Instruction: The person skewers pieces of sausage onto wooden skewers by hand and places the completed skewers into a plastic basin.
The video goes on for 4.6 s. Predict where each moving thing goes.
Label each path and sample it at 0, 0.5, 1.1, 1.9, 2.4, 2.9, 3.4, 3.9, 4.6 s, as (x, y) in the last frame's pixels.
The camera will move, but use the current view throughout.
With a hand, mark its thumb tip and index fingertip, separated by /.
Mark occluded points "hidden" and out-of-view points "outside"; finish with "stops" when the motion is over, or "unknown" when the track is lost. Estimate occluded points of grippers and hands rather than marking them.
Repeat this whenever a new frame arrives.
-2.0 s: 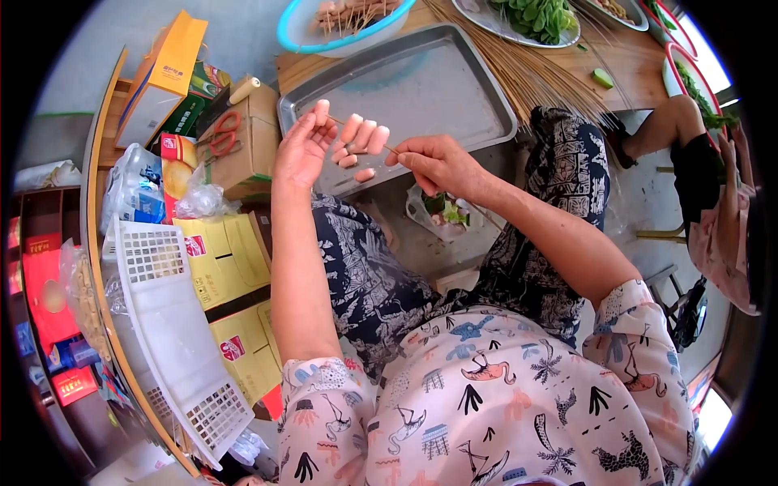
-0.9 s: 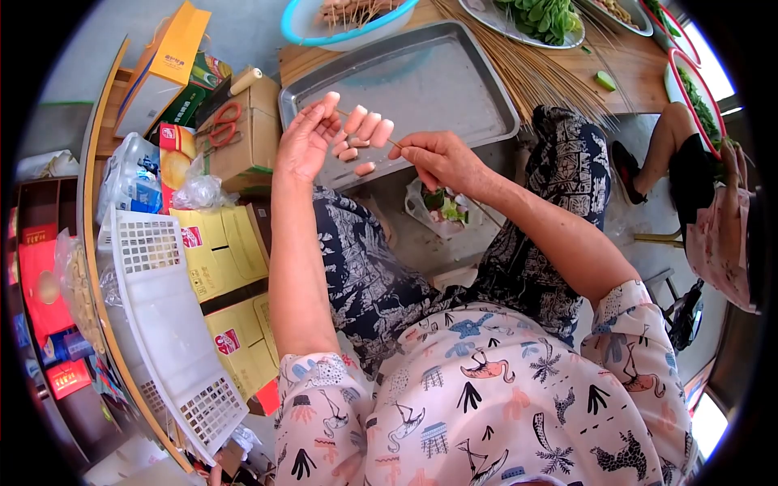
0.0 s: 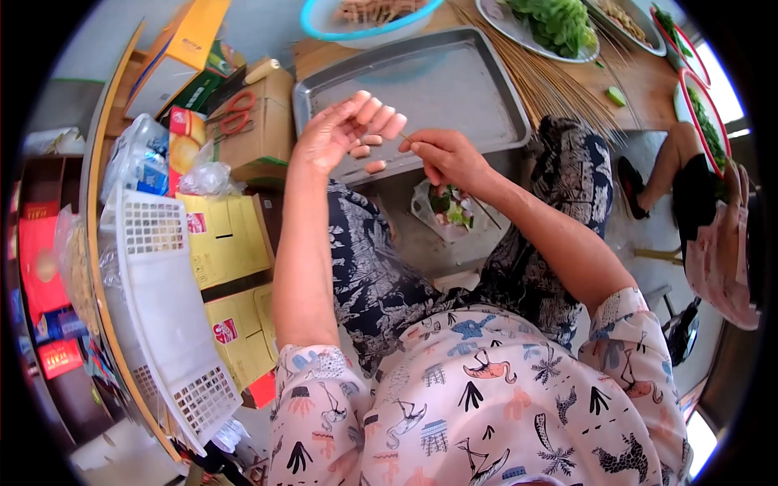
wooden skewer with sausage pieces: (381, 120) (391, 112) (379, 106) (424, 63) (433, 43) outside (350, 4) stops
pink sausage piece: (357, 102) (359, 95) (365, 79) (434, 28) (459, 8) outside hidden hidden hidden
left hand: (355, 101)/(357, 111) (72, 304)/(70, 299) (345, 75)/(370, 76) (482, 189)/(483, 178) (482, 173)/(480, 163) (347, 33)/(349, 31) (358, 20)/(357, 23) (320, 75)/(329, 72) (360, 132)/(369, 131)
right hand: (415, 145)/(404, 152) (423, 145)/(409, 153) (427, 132)/(409, 138) (461, 97)/(442, 98) (486, 89)/(464, 83) (487, 106)/(470, 108) (490, 105)/(471, 107) (478, 117)/(460, 124) (499, 107)/(486, 111)

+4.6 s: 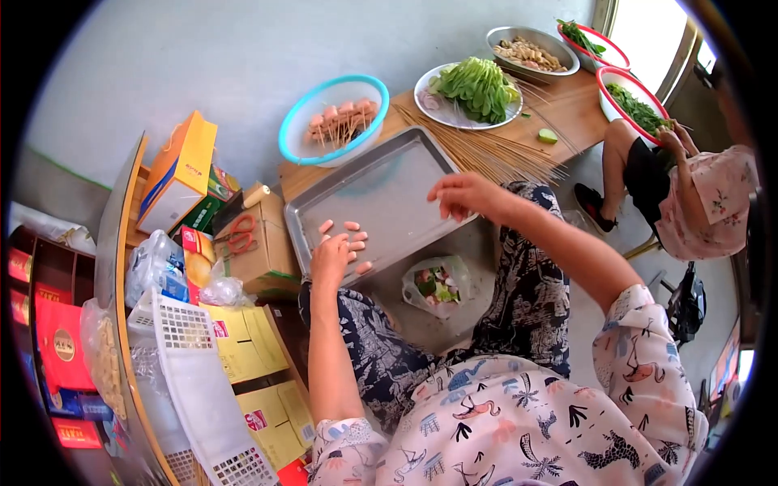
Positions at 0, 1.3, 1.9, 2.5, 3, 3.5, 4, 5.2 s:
thin wooden skewer: hidden hidden hidden hidden (515, 173) (404, 248) (437, 215) (436, 222)
left hand: (346, 241)/(354, 239) (348, 251)/(347, 243) (350, 252)/(350, 243) (353, 250)/(353, 242) (345, 229)/(348, 221) (347, 213)/(358, 210) (313, 250)/(315, 247) (316, 267)/(315, 263)
right hand: (441, 196)/(434, 202) (528, 172)/(527, 172) (520, 162)/(519, 159) (528, 164)/(525, 165) (523, 180)/(522, 178) (405, 251)/(400, 252) (419, 207)/(415, 212) (423, 222)/(416, 224)

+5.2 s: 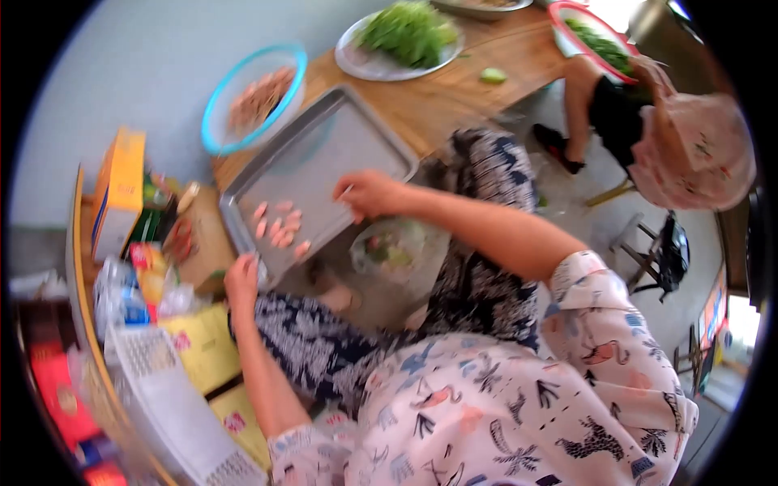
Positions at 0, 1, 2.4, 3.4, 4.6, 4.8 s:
thin wooden skewer: (359, 194) (335, 206) (321, 214) (303, 223) (300, 217) (300, 214)
pink sausage piece: hidden hidden (240, 209) (249, 205) (264, 205) (278, 204)
left hand: (252, 261)/(251, 256) (284, 213)/(286, 210) (235, 216)/(238, 204) (242, 212)/(248, 199) (254, 209)/(269, 204) (267, 208)/(281, 203)
right hand: (343, 198)/(337, 201) (333, 207)/(329, 211) (320, 216)/(317, 222) (304, 224)/(301, 230) (300, 222)/(297, 226) (297, 218)/(296, 222)

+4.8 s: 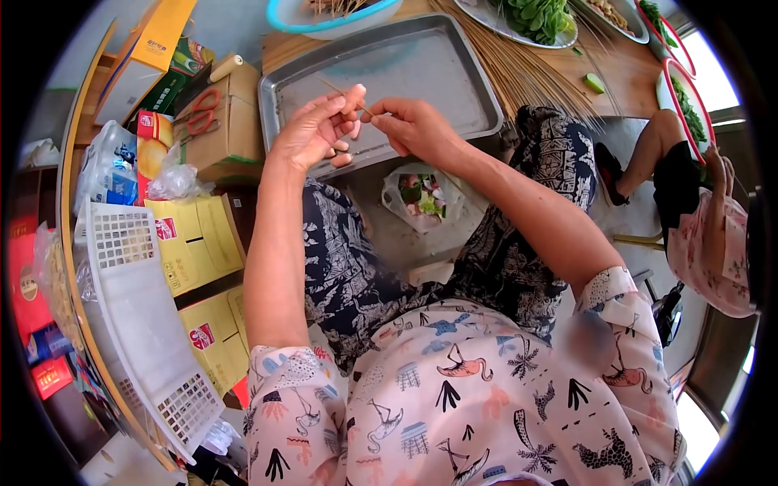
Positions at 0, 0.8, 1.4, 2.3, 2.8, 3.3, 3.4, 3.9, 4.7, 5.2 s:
thin wooden skewer: (377, 119) (410, 95) (403, 119) (393, 125) (389, 124) (385, 130) (386, 130) (384, 129) stops
pink sausage piece: (354, 98) (396, 79) (384, 101) (375, 109) (373, 110) (366, 115) (366, 116) (364, 115) (366, 112) (363, 108)
pink sausage piece: hidden hidden (305, 86) (307, 87) (304, 87) (305, 88) (306, 87) (312, 87) (322, 86) (338, 92)
left hand: (340, 97)/(355, 100) (362, 125)/(354, 118) (297, 90)/(306, 82) (298, 91)/(305, 82) (298, 90)/(307, 81) (292, 88)/(312, 84) (293, 88)/(313, 84) (297, 87)/(315, 83) (308, 85)/(325, 84) (328, 89)/(344, 95)
right hand: (377, 121)/(369, 126) (415, 99)/(404, 106) (408, 121)/(400, 128) (400, 127)/(394, 135) (398, 130)/(389, 136) (394, 134)/(384, 140) (393, 135)/(383, 141) (392, 133)/(382, 140) (390, 133)/(384, 139) (386, 129)/(381, 135)

